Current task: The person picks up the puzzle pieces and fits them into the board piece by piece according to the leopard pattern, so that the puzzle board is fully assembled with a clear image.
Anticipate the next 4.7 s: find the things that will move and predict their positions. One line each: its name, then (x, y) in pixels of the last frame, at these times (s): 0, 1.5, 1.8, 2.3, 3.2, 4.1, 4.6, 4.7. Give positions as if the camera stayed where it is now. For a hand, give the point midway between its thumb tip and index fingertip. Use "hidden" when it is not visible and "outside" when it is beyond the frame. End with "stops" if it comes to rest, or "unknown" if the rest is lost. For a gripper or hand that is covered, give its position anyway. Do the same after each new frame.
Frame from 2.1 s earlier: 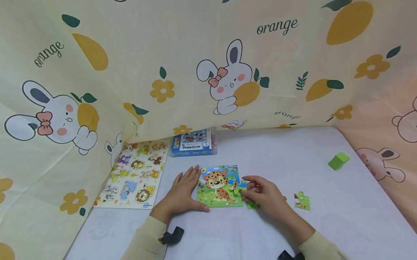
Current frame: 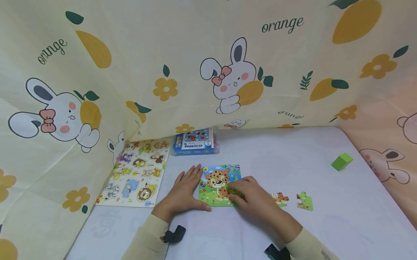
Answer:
green grass corner puzzle piece: (253, 203) (253, 203) (253, 203) (253, 203) (251, 194) (221, 194) (209, 196) (208, 196)
right hand: (232, 191) (231, 189) (250, 180) (258, 191) (253, 191) (225, 187) (214, 189) (213, 188)

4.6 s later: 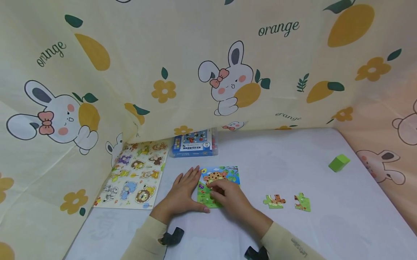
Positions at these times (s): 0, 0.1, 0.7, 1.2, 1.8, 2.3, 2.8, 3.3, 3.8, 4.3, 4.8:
leopard body puzzle piece: (275, 201) (275, 201) (275, 201) (275, 201) (275, 201) (275, 201) (275, 201) (274, 201) (271, 196) (256, 197) (242, 198)
right hand: (212, 190) (211, 190) (211, 195) (213, 196) (235, 193) (275, 176) (285, 178) (273, 203) (271, 196) (263, 194) (252, 196)

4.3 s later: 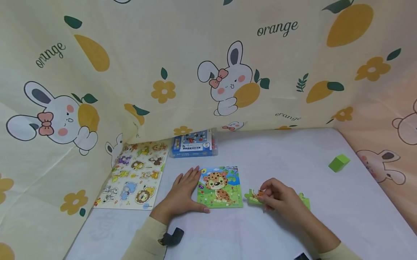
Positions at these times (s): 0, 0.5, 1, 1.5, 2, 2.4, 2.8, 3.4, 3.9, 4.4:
leopard body puzzle piece: (256, 197) (242, 198) (228, 196) (221, 197) stops
right hand: (263, 195) (252, 196) (239, 195) (228, 196) (230, 196) (228, 194) (234, 190) (273, 180) (314, 170) (307, 183)

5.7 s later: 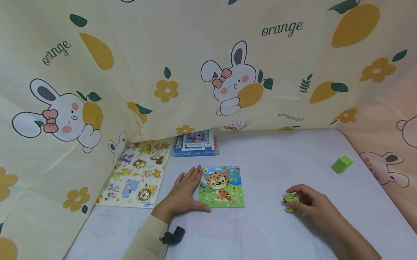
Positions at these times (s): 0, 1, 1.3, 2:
green corner puzzle piece with leopard tail: (291, 203) (247, 200) (237, 197) (236, 198)
right hand: (291, 198) (251, 194) (242, 190) (237, 195)

